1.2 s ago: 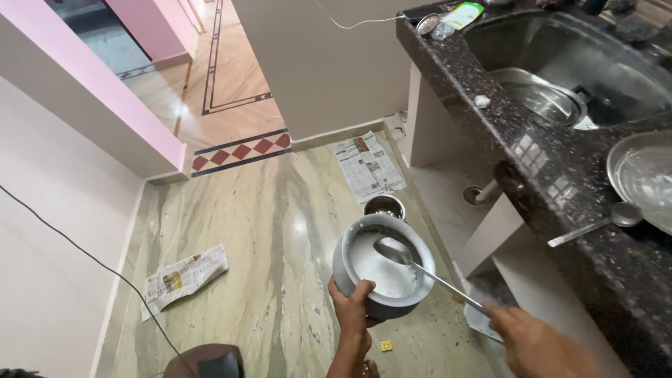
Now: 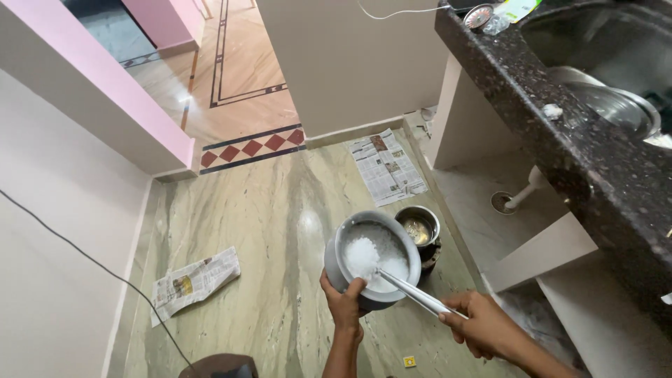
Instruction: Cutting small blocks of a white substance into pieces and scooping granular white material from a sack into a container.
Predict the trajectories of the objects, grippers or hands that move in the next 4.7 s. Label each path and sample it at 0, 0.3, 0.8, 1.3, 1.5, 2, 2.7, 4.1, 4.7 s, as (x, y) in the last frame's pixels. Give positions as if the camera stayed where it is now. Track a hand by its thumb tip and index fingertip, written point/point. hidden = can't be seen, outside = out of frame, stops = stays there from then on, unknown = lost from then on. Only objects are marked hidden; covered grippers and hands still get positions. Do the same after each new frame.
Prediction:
round aluminium pot of white grains: (372, 260) (382, 251) (391, 241) (395, 238) (394, 239) (395, 239) (382, 252) (379, 259) (379, 258)
long steel serving spoon: (401, 285) (406, 267) (422, 257) (430, 251) (433, 251) (447, 244) (441, 240) (406, 272) (409, 275)
left hand: (362, 280)/(330, 266) (379, 268)/(343, 259) (393, 256)/(357, 254) (401, 251)/(364, 253) (400, 250)/(363, 254) (401, 250)/(363, 254) (386, 264)/(350, 268) (378, 275)/(342, 268) (378, 275)/(345, 267)
right hand: (442, 314)/(436, 313) (441, 292)/(437, 292) (451, 272)/(451, 277) (460, 268)/(455, 267) (462, 267)/(458, 264) (474, 262)/(470, 260) (461, 256)/(459, 254) (454, 296)/(438, 286) (447, 300)/(440, 297)

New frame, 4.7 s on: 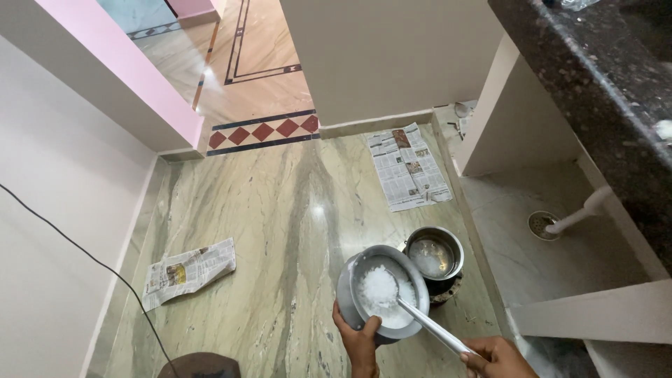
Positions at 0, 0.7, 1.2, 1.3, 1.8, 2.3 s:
round aluminium pot of white grains: (382, 294) (400, 285) (397, 281) (394, 284) (373, 307) (364, 317)
long steel serving spoon: (418, 315) (441, 307) (468, 296) (472, 293) (458, 280) (460, 291)
left hand: (378, 318)/(340, 299) (401, 305)/(357, 296) (403, 300)/(357, 295) (400, 301)/(353, 297) (373, 327)/(332, 325) (360, 338)/(320, 333)
right hand: (462, 356)/(453, 348) (484, 346)/(474, 336) (503, 334)/(494, 326) (505, 327)/(497, 320) (477, 310)/(477, 301) (475, 315)/(473, 307)

